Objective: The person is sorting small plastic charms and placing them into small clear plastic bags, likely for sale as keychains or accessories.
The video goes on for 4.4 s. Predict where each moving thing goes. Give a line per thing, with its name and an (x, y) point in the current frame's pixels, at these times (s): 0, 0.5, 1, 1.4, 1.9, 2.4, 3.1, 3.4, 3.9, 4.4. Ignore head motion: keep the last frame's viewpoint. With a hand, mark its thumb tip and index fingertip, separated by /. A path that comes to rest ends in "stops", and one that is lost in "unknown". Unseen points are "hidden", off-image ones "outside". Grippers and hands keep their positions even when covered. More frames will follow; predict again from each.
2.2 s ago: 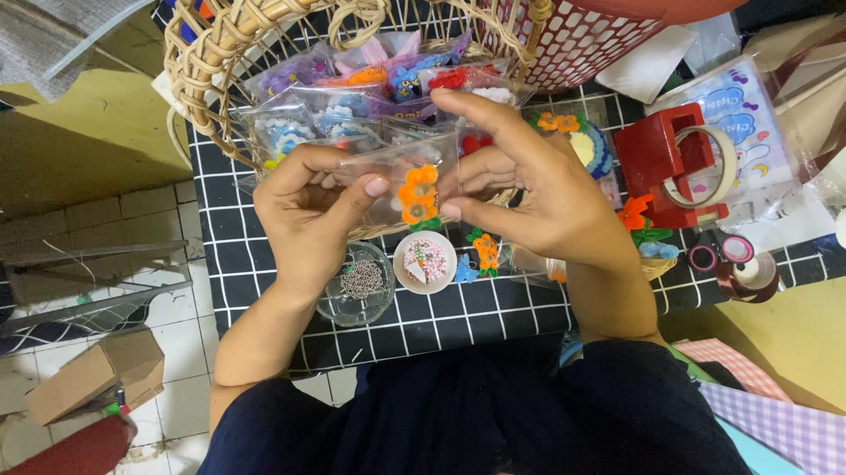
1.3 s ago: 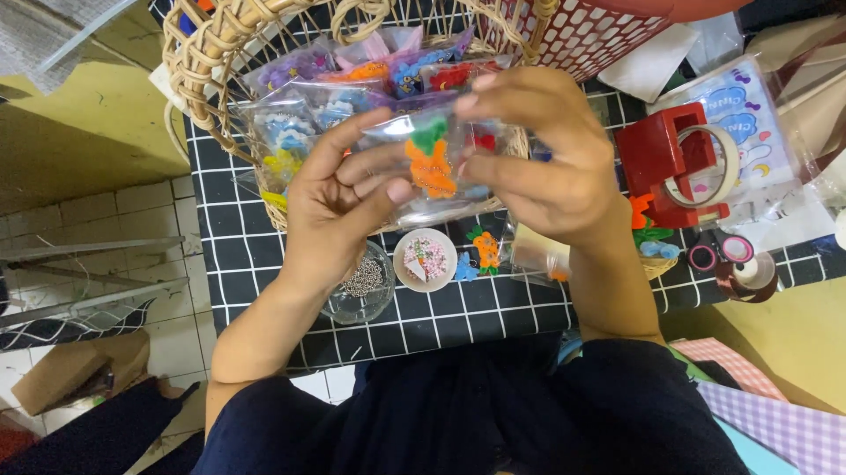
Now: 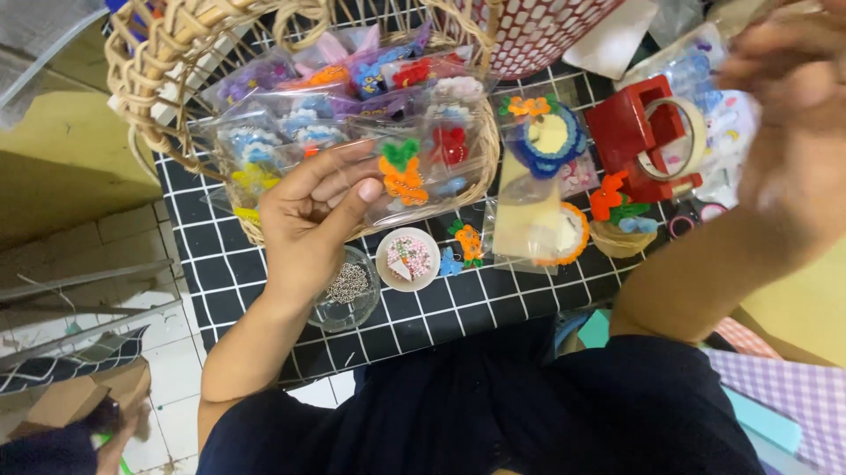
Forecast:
right hand: (789, 71)/(819, 8) (675, 172)/(697, 169) (681, 173)/(693, 168) (679, 175)/(689, 170) (685, 184)/(712, 179) (703, 186)/(686, 171) (696, 201)/(681, 178) (692, 208)/(684, 179) (694, 209)/(682, 177) (684, 197)/(682, 181)

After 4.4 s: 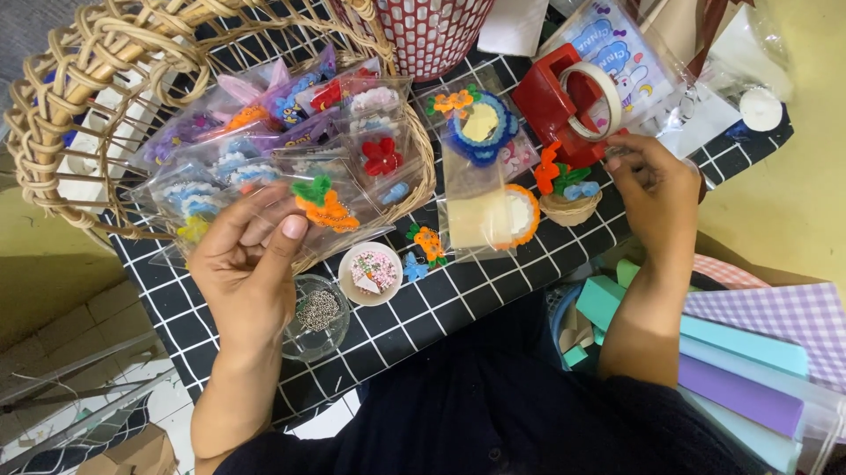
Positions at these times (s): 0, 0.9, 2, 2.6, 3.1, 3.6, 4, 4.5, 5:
clear bag with orange flower charm: (324, 207) (338, 206) (325, 206) (335, 206) (342, 214) (346, 220) (345, 223) (340, 236) (335, 237)
left hand: (299, 222)/(275, 189) (313, 219)/(298, 188) (323, 224)/(308, 176) (327, 220)/(317, 173) (335, 221)/(324, 173) (343, 226)/(337, 180) (337, 225)/(336, 180) (332, 223)/(334, 211) (322, 219)/(321, 209)
right hand: (615, 158)/(609, 143) (622, 154)/(630, 137) (352, 190)/(301, 163) (360, 182)/(344, 185) (356, 181)/(307, 170) (335, 189)/(301, 160) (327, 198)/(321, 118) (343, 217)/(309, 172) (345, 207)/(317, 181)

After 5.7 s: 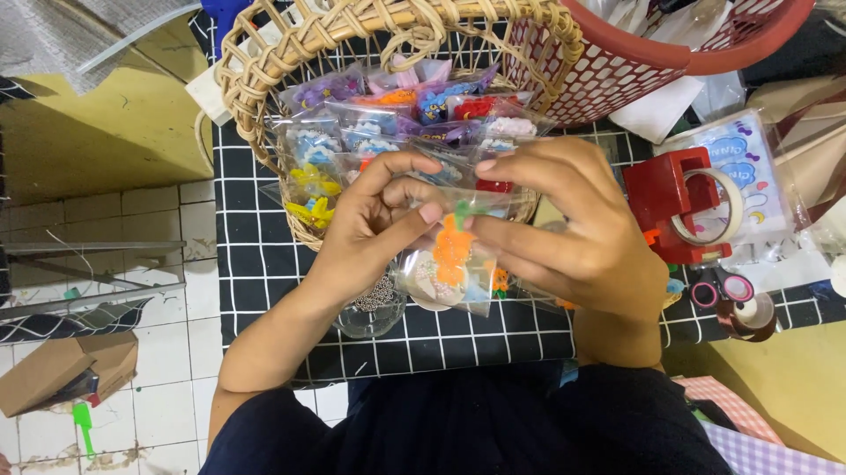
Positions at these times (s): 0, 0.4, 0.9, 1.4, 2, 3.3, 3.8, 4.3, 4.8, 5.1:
clear bag with orange flower charm: (451, 251) (481, 193) (473, 196) (476, 203) (473, 182) (476, 202) (477, 201) (482, 205) (482, 209) (486, 196)
left hand: (437, 210)/(438, 171) (430, 231)/(423, 171) (419, 211)/(418, 190) (431, 215)/(431, 193) (419, 214)/(423, 218) (429, 211)/(423, 199) (429, 209)/(436, 184) (432, 207)/(437, 188) (452, 230)/(451, 188) (445, 213)/(455, 181)
right hand: (476, 232)/(472, 221) (507, 213)/(521, 201) (505, 208)/(504, 200) (525, 191)/(530, 147) (526, 203)/(530, 212) (522, 195)/(530, 175) (527, 173)/(527, 146) (527, 176)/(530, 155) (525, 175)/(524, 161) (532, 160)/(537, 143)

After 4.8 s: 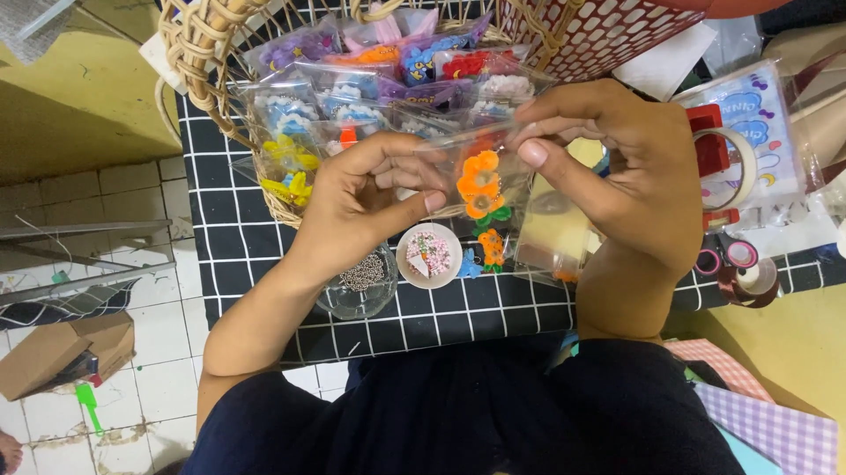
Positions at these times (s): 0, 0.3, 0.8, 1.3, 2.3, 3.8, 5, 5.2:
clear bag with orange flower charm: (477, 179) (481, 164) (467, 149) (426, 163) (585, 180) (589, 102) stops
empty clear plastic bag: (550, 237) (550, 237) (550, 237) (550, 237) (550, 237) (556, 229) (645, 184) (610, 186)
left hand: (445, 204)/(442, 156) (436, 185)/(447, 148) (421, 161)/(421, 140) (371, 168)/(376, 166) (397, 228)/(401, 197) (304, 170)/(299, 163) (331, 174)/(325, 168) (383, 191)/(384, 175)
right hand: (525, 140)/(524, 124) (534, 121)/(540, 102) (525, 132)/(532, 120) (500, 146)/(495, 141) (659, 154)/(644, 135) (575, 267)/(558, 265) (713, 167)/(729, 165) (676, 148)/(690, 141)

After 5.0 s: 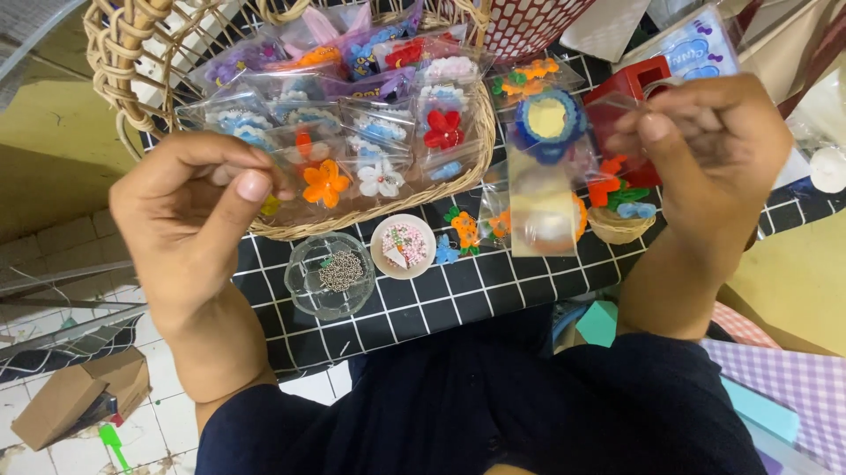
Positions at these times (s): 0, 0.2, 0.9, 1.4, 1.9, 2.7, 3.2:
empty clear plastic bag: (582, 139) (542, 144) (403, 117) (375, 124) (330, 122) (294, 125) (293, 124)
orange flower charm with green leaves: (465, 230) (465, 230) (465, 230) (469, 235) (499, 202) (500, 186) (465, 203)
left hand: (267, 171)/(262, 167) (321, 181)/(316, 164) (396, 208)/(399, 150) (392, 199)/(377, 141) (389, 189)/(383, 155) (373, 175)/(334, 133) (376, 168)/(359, 116)
right hand: (648, 112)/(663, 107) (602, 97)/(616, 88) (481, 198)/(481, 184) (476, 238)/(465, 212) (506, 209)/(503, 192) (499, 199)/(526, 184) (464, 245)/(488, 224)

